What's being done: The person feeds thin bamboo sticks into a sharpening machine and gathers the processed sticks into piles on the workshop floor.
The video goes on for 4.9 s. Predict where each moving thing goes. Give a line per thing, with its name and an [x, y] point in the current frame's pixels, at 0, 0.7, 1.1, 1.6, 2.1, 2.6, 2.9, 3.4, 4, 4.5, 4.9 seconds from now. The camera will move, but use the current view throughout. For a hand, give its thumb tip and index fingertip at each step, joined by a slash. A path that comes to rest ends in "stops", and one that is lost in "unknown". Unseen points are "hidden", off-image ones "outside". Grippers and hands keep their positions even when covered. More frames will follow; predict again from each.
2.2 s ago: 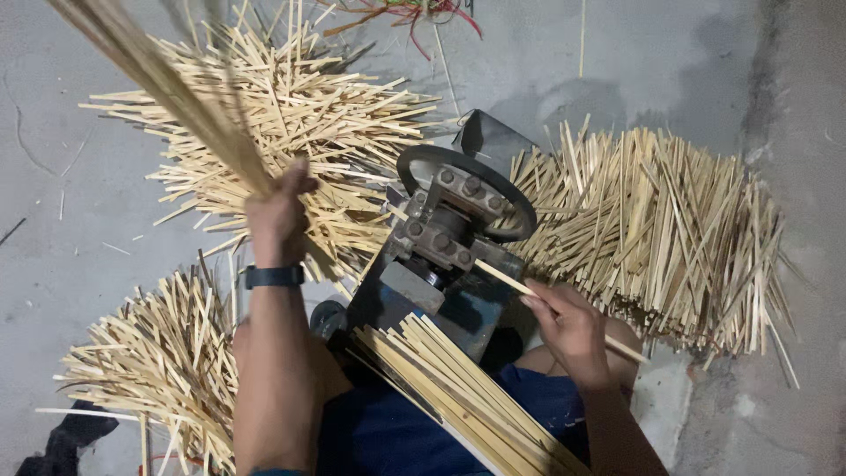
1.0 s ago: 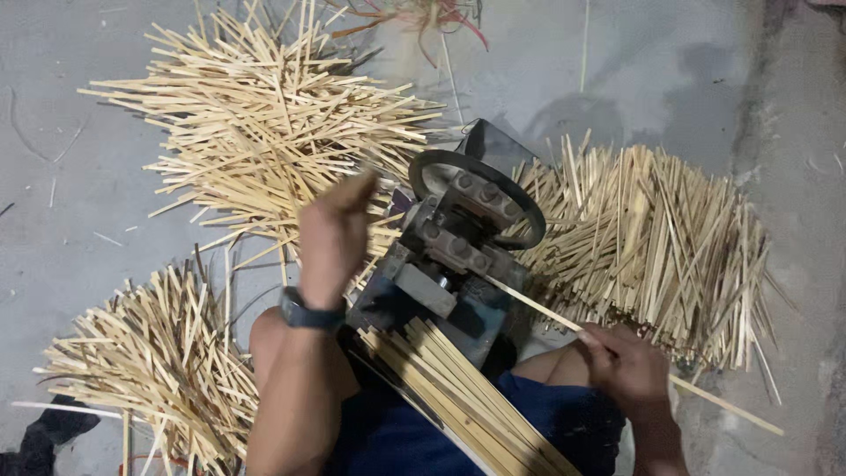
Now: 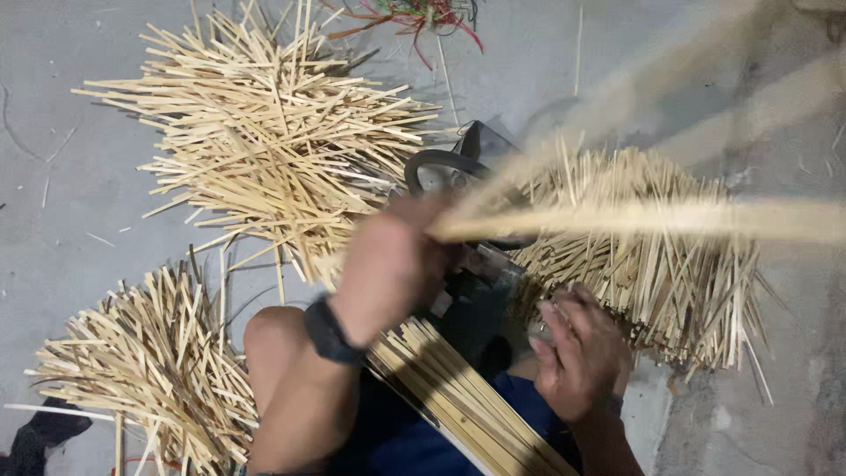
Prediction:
handful of bamboo strips: [582, 218] [596, 255] [188, 146] [281, 132] [282, 121] [283, 132] [298, 150] [232, 125] [317, 128] [235, 114] [258, 128]
thin bamboo stick: [514, 312] [543, 362] [626, 352] [495, 280] hidden hidden hidden hidden hidden hidden hidden
thin bamboo stick: hidden hidden hidden hidden [521, 357] [563, 315] [391, 211] [336, 116] hidden hidden hidden
thin bamboo stick: hidden hidden hidden hidden hidden hidden hidden [540, 378] [583, 305] [622, 348] [512, 295]
left hand: [425, 254]/[447, 208] [450, 279]/[482, 258] [265, 148]/[290, 172] [353, 165]/[369, 189] [334, 161]/[358, 169] [364, 176]/[361, 191] [366, 181]/[367, 197] [343, 150]/[347, 167] [369, 176]/[386, 172] [333, 163]/[342, 173] [349, 178]/[344, 189]
right hand: [532, 332]/[543, 307] [559, 347]/[563, 339] [582, 341]/[589, 329] [539, 355]/[537, 345] [538, 371]/[537, 366] [530, 302]/[529, 293] [522, 334]/[521, 319] [507, 368]/[511, 351] [592, 319]/[588, 306] [587, 335]/[581, 326] [541, 318]/[538, 302]

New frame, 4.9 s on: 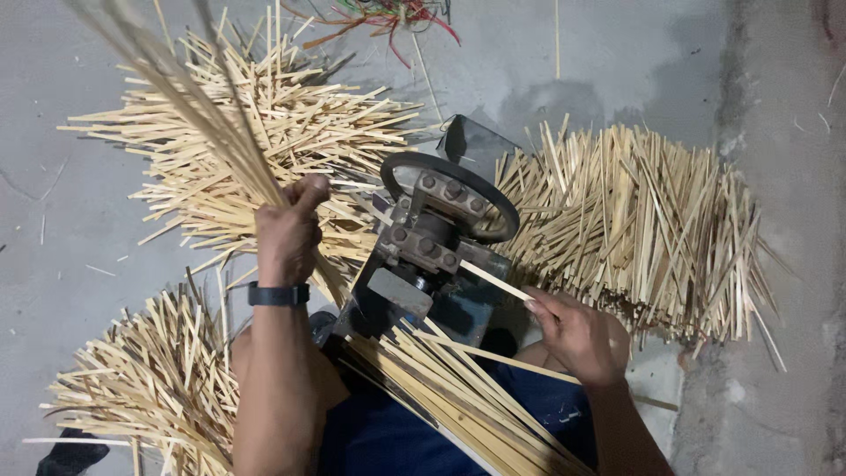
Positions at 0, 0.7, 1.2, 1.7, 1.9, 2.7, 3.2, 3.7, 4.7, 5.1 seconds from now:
handful of bamboo strips: [225, 139] [177, 162] [248, 138] [334, 140] [567, 261] [268, 127] [378, 129] [633, 344] outside hidden
thin bamboo stick: [502, 286] [228, 163] hidden hidden hidden hidden hidden hidden hidden hidden
thin bamboo stick: [529, 366] [581, 328] [380, 213] [327, 308] [488, 300] [500, 280] [534, 290] [577, 302] [641, 333] [573, 298]
left hand: [323, 181]/[321, 192] [253, 158]/[277, 170] [336, 174]/[339, 194] [383, 207]/[384, 228] [472, 293]/[472, 295] [350, 179]/[353, 195] [390, 180]/[401, 155] [537, 306]/[543, 288] [93, 306]/[107, 275] [153, 356]/[50, 379]
right hand: [533, 307]/[530, 291] [569, 324]/[566, 319] [523, 302]/[526, 294] [510, 307]/[521, 271] [515, 304]/[507, 282] [529, 305]/[536, 285] [513, 314]/[525, 278] [582, 305]/[606, 292] [582, 315]/[581, 304] [499, 274]/[494, 261]

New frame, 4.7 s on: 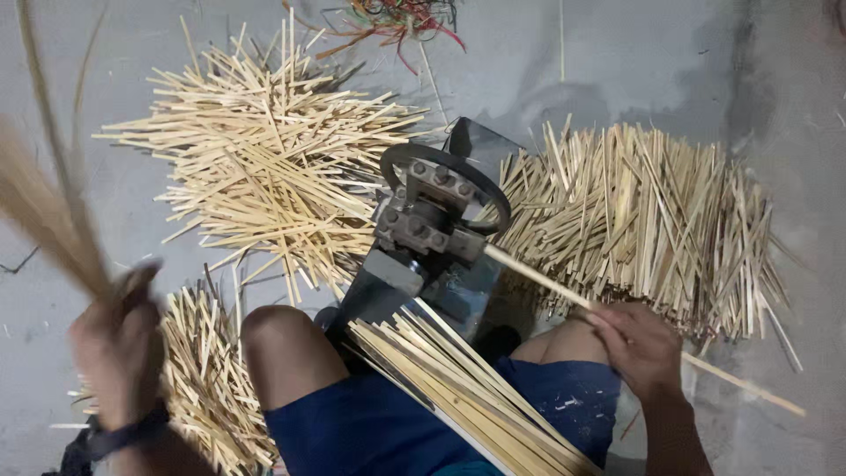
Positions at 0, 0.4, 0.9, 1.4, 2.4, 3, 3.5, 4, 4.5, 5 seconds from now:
bundle of flat bamboo sticks: [463, 394] [463, 394] [463, 394] [452, 361] [515, 368] stops
thin bamboo stick: [641, 331] [570, 295] hidden hidden hidden hidden hidden hidden hidden hidden
thin bamboo stick: hidden hidden hidden hidden [574, 315] [338, 189] [536, 298] [533, 287] hidden hidden
left hand: [144, 304]/[156, 277] [192, 357]/[105, 374] [324, 257]/[283, 237] [359, 272]/[320, 249] [333, 192]/[330, 189] [364, 194]/[365, 190] [481, 292]/[502, 271] [339, 192]/[337, 190] [366, 192]/[364, 188] [345, 193]/[348, 191]
right hand: [593, 321]/[592, 310] [510, 281]/[505, 268] [491, 357]/[485, 336] [496, 399]/[490, 376] [593, 334]/[599, 322] [542, 326]/[547, 309] [547, 306]/[556, 288] [537, 292]/[541, 282] [532, 363]/[535, 352] [614, 338]/[612, 334]

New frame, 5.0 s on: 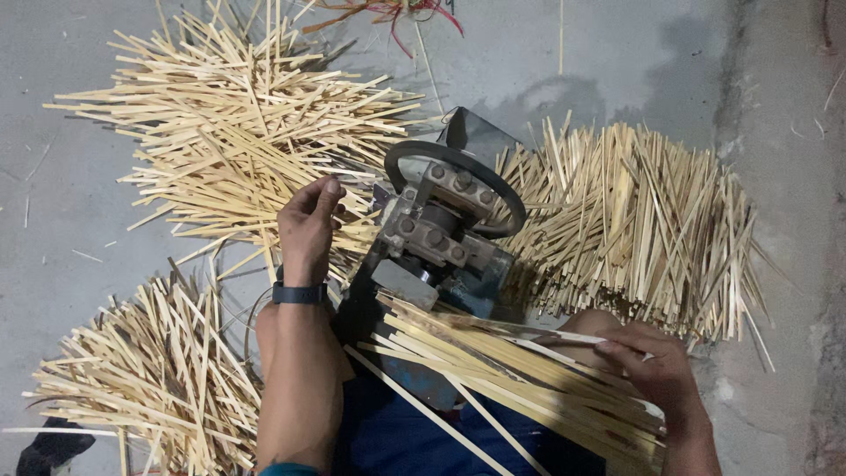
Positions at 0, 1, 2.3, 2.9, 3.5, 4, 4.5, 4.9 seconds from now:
thin bamboo stick: [575, 337] [286, 150] hidden hidden hidden hidden hidden hidden
dark-streaked bamboo stick: hidden hidden hidden [599, 339] [594, 332] [384, 213] [506, 275] [611, 328]
left hand: [334, 186]/[335, 182] [314, 171]/[329, 160] [319, 175]/[325, 158] [299, 174]/[270, 168] [357, 189]/[356, 184] [360, 189]/[362, 182] [403, 258]/[425, 223] [394, 221]/[396, 211]
right hand: [606, 346]/[604, 341] [559, 361]/[557, 357] [544, 364]/[547, 360] [589, 345]/[583, 336] [572, 327]/[568, 319] [542, 315]/[543, 299] [545, 337]/[567, 308] [593, 318]/[586, 315]

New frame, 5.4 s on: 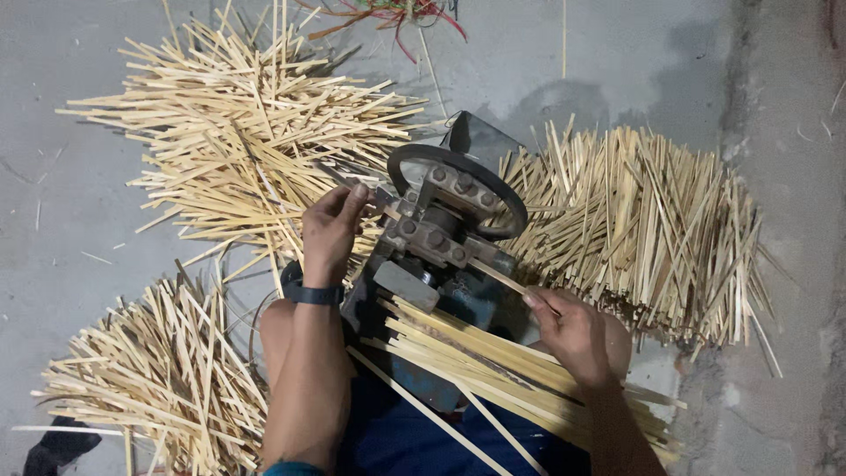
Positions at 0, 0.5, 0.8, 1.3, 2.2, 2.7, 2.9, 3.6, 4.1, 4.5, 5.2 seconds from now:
dark-streaked bamboo stick: [469, 260] [223, 142] [246, 129] hidden hidden hidden hidden hidden hidden hidden hidden
thin bamboo stick: hidden hidden hidden [576, 314] [532, 298] [595, 326] [495, 275] hidden hidden hidden hidden
handful of bamboo strips: hidden hidden hidden [245, 150] [519, 308] [306, 145] [293, 168] [243, 171] [244, 165] [254, 142] [545, 291]
thin bamboo stick: hidden hidden hidden hidden hidden hidden hidden hidden [568, 317] [376, 206] [571, 314]
left hand: [362, 189]/[365, 193] [281, 179]/[296, 169] [280, 180]/[295, 175] [323, 185]/[331, 193] [452, 310]/[477, 296] [337, 197]/[334, 207] [353, 194]/[354, 199] [289, 172]/[310, 164] [287, 172]/[315, 178] [353, 182]/[357, 191] [503, 307]/[485, 305]
right hand: [530, 302]/[531, 292] [539, 365]/[543, 355] [562, 359]/[563, 358] [580, 321]/[572, 308] [536, 324]/[552, 297] [557, 314]/[556, 308] [528, 296]/[529, 285] [554, 352]/[554, 352] [563, 313]/[561, 314] [532, 306]/[533, 306] [554, 310]/[559, 297]

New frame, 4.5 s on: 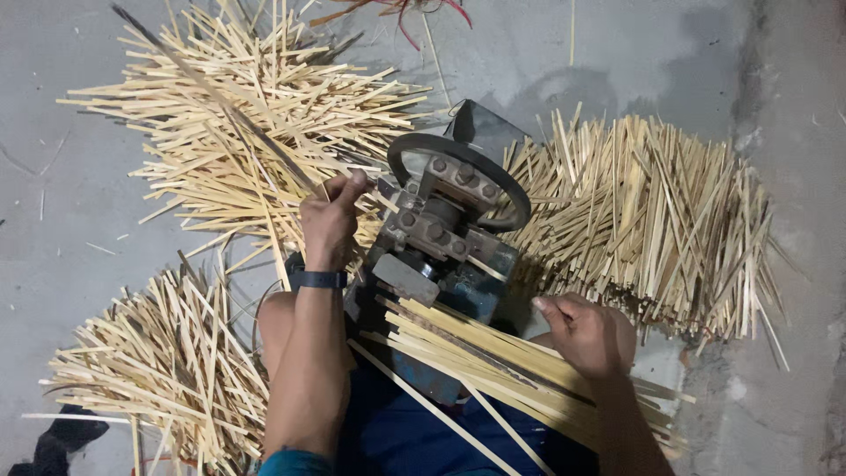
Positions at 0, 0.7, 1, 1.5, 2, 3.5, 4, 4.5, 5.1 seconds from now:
handful of bamboo strips: [258, 135] [551, 288] [301, 192] [266, 142] [236, 165] [276, 152] [572, 330] [257, 165] [264, 154]
thin bamboo stick: [381, 200] [578, 311] [616, 323] [476, 258] hidden hidden hidden hidden hidden
thin bamboo stick: hidden hidden hidden hidden hidden [293, 124] [585, 300] [605, 314] [353, 175]
thin bamboo stick: hidden hidden hidden hidden hidden [617, 354] [617, 354] [617, 354] [592, 355]
left hand: [357, 175]/[362, 185] [509, 303]/[490, 301] [329, 180]/[344, 163] [353, 179]/[357, 181] [293, 156]/[313, 154] [346, 166]/[346, 164] [498, 301]/[517, 299] [330, 175]/[335, 180] [338, 166]/[346, 164]
right hand: [538, 302]/[539, 302] [560, 307]/[566, 294] [580, 312]/[576, 309] [525, 294]/[526, 291] [549, 353]/[546, 347] [538, 310]/[539, 303] [553, 311]/[564, 296] [552, 287]/[550, 280] [538, 347]/[538, 342]

